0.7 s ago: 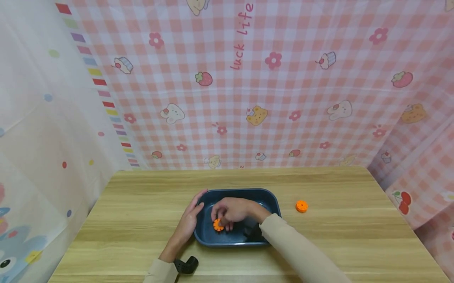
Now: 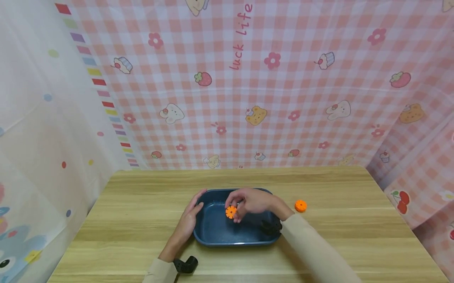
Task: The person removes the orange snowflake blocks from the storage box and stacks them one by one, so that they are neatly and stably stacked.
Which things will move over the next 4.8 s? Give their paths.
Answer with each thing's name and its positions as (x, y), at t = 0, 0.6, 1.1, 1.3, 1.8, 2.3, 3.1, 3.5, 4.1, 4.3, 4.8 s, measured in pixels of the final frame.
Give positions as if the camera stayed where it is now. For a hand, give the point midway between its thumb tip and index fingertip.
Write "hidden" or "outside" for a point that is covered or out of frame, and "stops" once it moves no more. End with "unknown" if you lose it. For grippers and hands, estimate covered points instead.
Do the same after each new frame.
orange snowflake block: (231, 212) (243, 208) (253, 200) (258, 199) (277, 196) (296, 196) (302, 200) stops
right hand: (230, 209) (242, 205) (250, 198) (256, 198) (273, 195) (291, 195) (298, 199) (298, 201) stops

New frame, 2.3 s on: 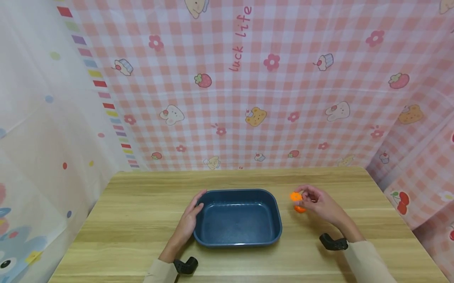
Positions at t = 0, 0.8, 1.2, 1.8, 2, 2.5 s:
orange snowflake block: (296, 197) (302, 201) stops
right hand: (291, 195) (298, 200) (297, 202) stops

